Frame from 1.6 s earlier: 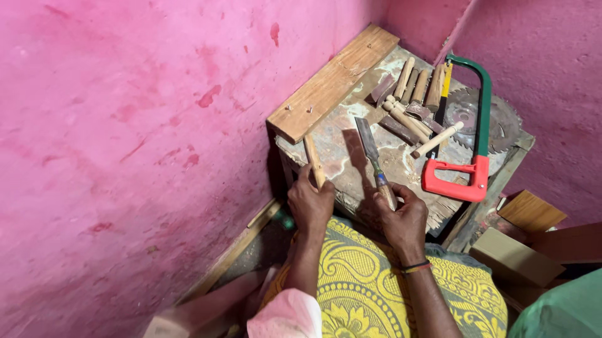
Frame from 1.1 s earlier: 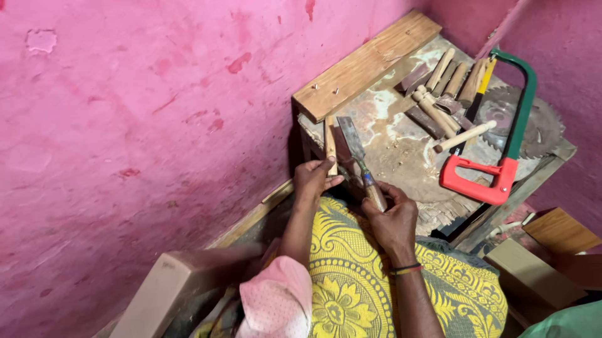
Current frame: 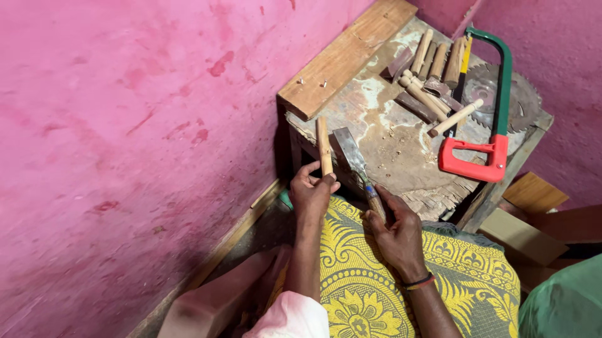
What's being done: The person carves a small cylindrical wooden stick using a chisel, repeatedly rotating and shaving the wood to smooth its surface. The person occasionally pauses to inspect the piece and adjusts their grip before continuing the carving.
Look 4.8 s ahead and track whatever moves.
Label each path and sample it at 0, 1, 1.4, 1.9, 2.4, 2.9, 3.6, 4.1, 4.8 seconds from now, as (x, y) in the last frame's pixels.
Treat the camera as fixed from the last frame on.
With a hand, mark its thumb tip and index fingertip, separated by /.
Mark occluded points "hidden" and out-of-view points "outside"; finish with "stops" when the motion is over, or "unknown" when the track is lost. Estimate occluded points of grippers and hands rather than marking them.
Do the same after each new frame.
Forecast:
wooden-handled chisel with blue band: (365, 180) (377, 180) (363, 183) (352, 198) (352, 202) (396, 179) (371, 193) (354, 212) (347, 197)
left hand: (333, 174)/(321, 161) (322, 159)/(324, 165) (323, 159)/(324, 164) (313, 156)/(317, 158) (310, 154)/(314, 153) (309, 152)/(323, 150) (307, 150)/(317, 145) (309, 149)/(323, 137) (311, 151)/(326, 142)
right hand: (369, 214)/(379, 185) (374, 220)/(384, 192) (366, 226)/(374, 191) (363, 247)/(366, 204) (372, 253)/(367, 210) (415, 211)/(404, 196) (375, 234)/(383, 198) (360, 248)/(367, 223) (357, 228)/(362, 205)

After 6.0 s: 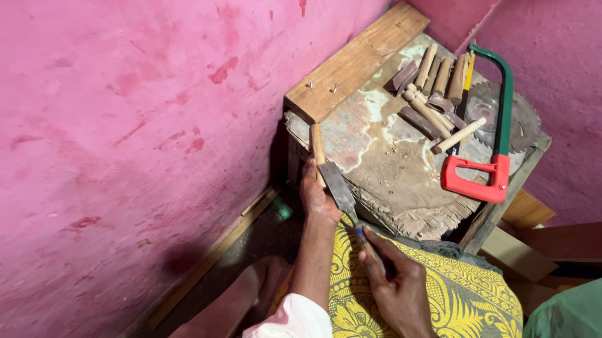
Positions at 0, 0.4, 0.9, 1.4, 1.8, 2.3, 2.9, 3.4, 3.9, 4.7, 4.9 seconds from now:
wooden-handled chisel with blue band: (356, 222) (348, 200) (349, 207) (345, 189) (347, 201) (342, 182) (341, 179) (342, 192) (343, 192) (344, 195) (345, 208)
right hand: (361, 253)/(369, 231) (360, 240)/(365, 218) (355, 222)/(360, 202) (353, 222)/(358, 202) (353, 220)/(358, 201) (349, 213)/(355, 194) (350, 215)/(355, 195) (349, 214)/(354, 191) (349, 219)/(354, 201) (352, 227)/(355, 207) (357, 239)/(359, 219)

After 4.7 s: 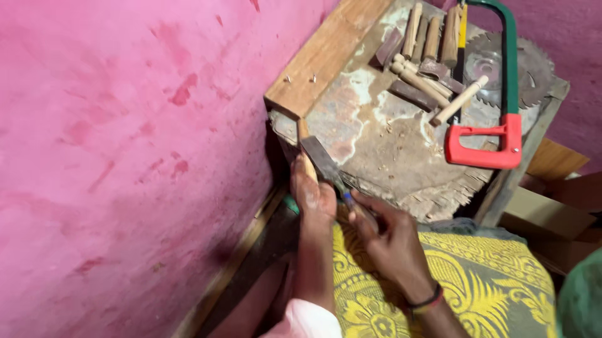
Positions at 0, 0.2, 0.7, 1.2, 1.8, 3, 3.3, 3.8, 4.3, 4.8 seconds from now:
wooden-handled chisel with blue band: (342, 188) (348, 199) (341, 188) (338, 175) (335, 171) (337, 174) (336, 174) (346, 193) (347, 191) (339, 175)
right hand: (356, 220)/(357, 197) (364, 229)/(365, 207) (350, 209)/(353, 191) (351, 207)/(353, 189) (347, 201)/(350, 182) (351, 207)/(355, 188) (351, 205)/(354, 187) (359, 218)/(362, 197) (352, 209)/(354, 189) (347, 199)/(349, 180)

